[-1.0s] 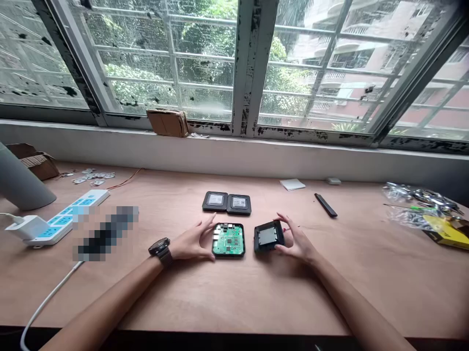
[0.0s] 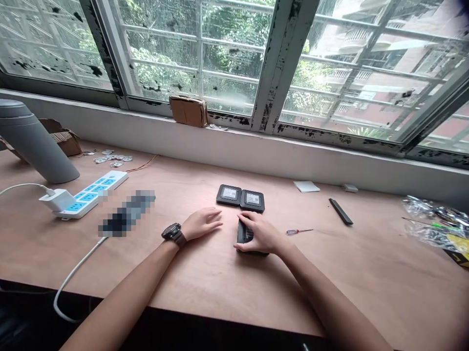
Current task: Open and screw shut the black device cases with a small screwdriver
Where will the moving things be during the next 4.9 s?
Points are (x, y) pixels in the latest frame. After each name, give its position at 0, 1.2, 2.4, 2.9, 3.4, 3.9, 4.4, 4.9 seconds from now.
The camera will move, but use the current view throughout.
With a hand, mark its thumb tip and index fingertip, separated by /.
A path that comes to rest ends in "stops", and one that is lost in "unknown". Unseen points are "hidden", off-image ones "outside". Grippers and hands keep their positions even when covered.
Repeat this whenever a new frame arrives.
black device case with green circuit board: (249, 248) (249, 248) (255, 241) (255, 240) (259, 242) (261, 247) (263, 252) (263, 253)
black case lid with white label: (250, 236) (249, 235) (254, 236) (254, 235) (258, 237) (260, 241) (262, 246) (263, 247)
small red-handled screwdriver: (297, 232) (297, 232) (297, 232) (297, 232) (297, 232) (296, 224) (281, 221) (280, 223)
left hand: (224, 224)/(224, 216) (223, 224)/(225, 215) (247, 257)/(254, 250) (243, 255)/(253, 251) (237, 247)/(247, 241) (247, 259)/(250, 234) (250, 267)/(251, 241) (250, 266)/(252, 241)
right hand: (237, 250)/(236, 217) (236, 254)/(235, 221) (265, 261)/(262, 229) (266, 261)/(257, 235) (286, 235)/(280, 224) (293, 226)/(290, 222) (285, 220)/(280, 213) (284, 222)/(279, 214)

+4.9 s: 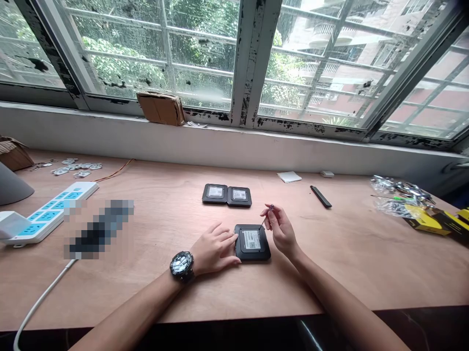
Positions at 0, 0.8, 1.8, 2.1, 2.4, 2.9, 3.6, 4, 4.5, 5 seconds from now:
black device case with green circuit board: (253, 247) (252, 246) (252, 246) (252, 246) (249, 244) (244, 238) (177, 208) (191, 192) (197, 194) (208, 196)
black case lid with white label: (252, 241) (252, 241) (252, 241) (252, 241) (249, 239) (243, 233) (176, 205) (191, 189) (197, 192) (208, 194)
black device case with green circuit board: (239, 198) (239, 198) (239, 198) (239, 198) (239, 198) (239, 198) (239, 198) (239, 198) (244, 198) (255, 199)
black case lid with white label: (239, 195) (239, 195) (239, 195) (239, 195) (239, 195) (239, 195) (239, 195) (239, 195) (244, 195) (255, 197)
black device case with white label: (215, 194) (215, 194) (215, 194) (215, 194) (215, 194) (215, 194) (215, 194) (215, 194) (219, 194) (230, 197)
small red-handled screwdriver: (266, 215) (247, 220) (231, 216) (278, 207) (292, 206) (288, 210) (287, 213) (287, 211) (286, 210) (289, 216)
left hand: (241, 262)/(241, 237) (226, 236)/(227, 233) (216, 229)/(218, 229) (228, 237)/(239, 224) (225, 250)/(240, 235) (256, 265)/(257, 228) (187, 217)/(183, 201) (204, 195)/(197, 189) (212, 198)/(204, 192) (224, 200)/(214, 194)
right hand: (270, 214)/(265, 207) (265, 209)/(260, 207) (245, 217)/(246, 214) (274, 199)/(280, 200) (278, 210)/(274, 206) (269, 218)/(263, 215) (267, 223)/(264, 223) stops

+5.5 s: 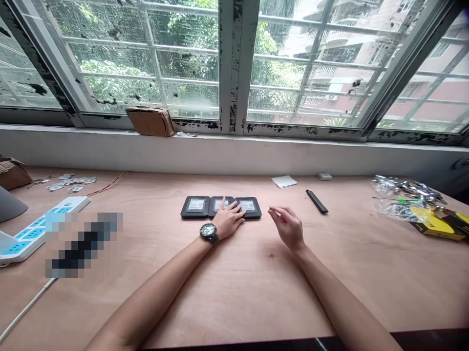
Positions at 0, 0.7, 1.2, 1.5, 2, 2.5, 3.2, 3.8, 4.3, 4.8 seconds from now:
black device case with green circuit board: (248, 209) (229, 264) (231, 267) (227, 265) (241, 264) (242, 264) (241, 265) (241, 265) (241, 266) (243, 262)
black case lid with white label: (248, 206) (229, 258) (230, 261) (227, 259) (241, 258) (242, 258) (241, 259) (240, 258) (241, 259) (243, 254)
small red-handled screwdriver: (273, 212) (264, 218) (257, 228) (258, 226) (257, 231) (250, 235) (230, 240) (214, 242) (258, 232) (268, 230)
left hand: (246, 219)/(247, 210) (214, 284)/(222, 272) (207, 274)/(219, 263) (217, 291)/(220, 247) (240, 285)/(235, 248) (241, 285)/(236, 248) (226, 283)/(229, 260) (226, 284)/(229, 260) (226, 282)/(226, 256) (235, 284)/(231, 228)
right hand: (271, 214)/(269, 208) (264, 221)/(261, 216) (257, 229)/(254, 228) (258, 226)/(255, 224) (266, 223)/(264, 218) (258, 226)/(254, 223) (246, 220)/(244, 224) (233, 225)/(223, 218) (261, 227)/(259, 227) (247, 248)/(249, 238)

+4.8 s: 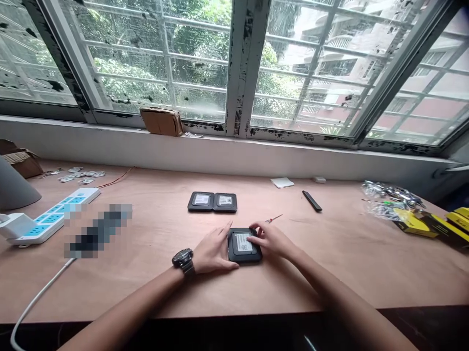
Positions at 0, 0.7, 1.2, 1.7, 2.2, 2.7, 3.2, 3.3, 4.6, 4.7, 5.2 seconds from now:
black device case with green circuit board: (245, 251) (242, 250) (227, 246) (216, 245) (224, 240) (224, 240) (238, 241) (239, 242) (234, 252) stops
black case lid with white label: (244, 244) (243, 241) (244, 228) (252, 237) (256, 238) (256, 238) (271, 232) (274, 234) (235, 241) stops
left hand: (237, 268)/(234, 220) (235, 266)/(235, 225) (226, 275)/(218, 224) (211, 267)/(206, 224) (211, 262)/(211, 225) (209, 262)/(210, 225) (222, 261)/(228, 223) (222, 261)/(228, 223) (209, 228)/(210, 222) stops
right hand: (249, 238)/(249, 230) (234, 234)/(248, 230) (245, 225)/(253, 221) (265, 235)/(263, 239) (277, 245)/(272, 233) (272, 263)/(270, 223) (275, 238)/(276, 208) (275, 233)/(275, 206) (223, 259)/(220, 226) (223, 261)/(220, 227) (223, 264)/(221, 229)

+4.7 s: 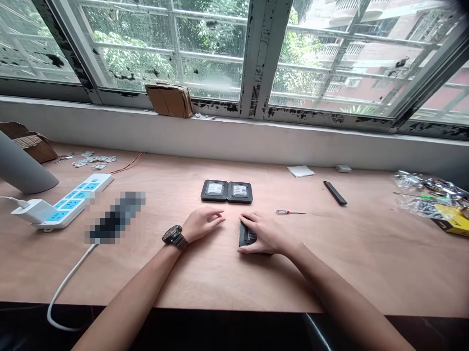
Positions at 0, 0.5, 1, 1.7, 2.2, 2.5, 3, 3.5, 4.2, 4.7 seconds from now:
black device case with green circuit board: (253, 247) (253, 247) (256, 241) (257, 241) (258, 241) (258, 241) (257, 239) (259, 241) (263, 242) (264, 242)
black case lid with white label: (253, 235) (253, 236) (256, 235) (256, 234) (258, 234) (258, 234) (257, 233) (259, 236) (263, 237) (264, 238)
small red-handled screwdriver: (288, 213) (288, 213) (288, 213) (288, 213) (288, 213) (288, 213) (288, 213) (288, 213) (289, 201) (278, 215)
left hand: (224, 219)/(226, 212) (224, 218)/(226, 213) (223, 218)/(225, 212) (248, 259)/(249, 222) (244, 254)/(248, 235) (242, 254)/(256, 251) (243, 253)/(254, 251) (241, 250)/(251, 247) (250, 263)/(248, 225) (249, 258)/(249, 225)
right hand: (241, 254)/(237, 219) (242, 258)/(237, 221) (263, 267)/(254, 217) (269, 255)/(264, 218) (271, 261)/(266, 223) (271, 260)/(260, 237) (273, 262)/(260, 237) (273, 260)/(263, 238) (284, 202)/(281, 201) (284, 205)/(281, 206)

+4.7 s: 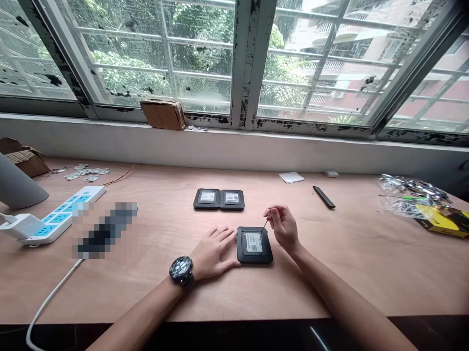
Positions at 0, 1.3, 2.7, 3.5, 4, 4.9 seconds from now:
black device case with green circuit board: (207, 200) (207, 200) (207, 200) (207, 200) (207, 200) (228, 201)
black case lid with white label: (207, 197) (207, 197) (207, 197) (207, 197) (207, 197) (228, 198)
black device case with green circuit board: (254, 249) (252, 250) (251, 240) (193, 231) (183, 198) (206, 200)
black case lid with white label: (254, 244) (252, 244) (250, 235) (193, 226) (183, 195) (206, 197)
black device case with white label: (232, 199) (232, 199) (232, 199) (232, 199) (232, 199) (253, 201)
small red-handled screwdriver: (267, 220) (246, 221) (277, 212) (270, 219) (273, 218) (270, 222)
left hand: (240, 266)/(240, 232) (221, 241)/(221, 227) (258, 264)/(257, 236) (198, 247)/(204, 228) (190, 204)/(187, 195) (218, 206)/(211, 197)
right hand: (272, 211)/(270, 212) (251, 212)/(244, 215) (272, 214)/(271, 212) (266, 222)/(265, 222) (266, 220)/(265, 221) (264, 223)/(262, 223)

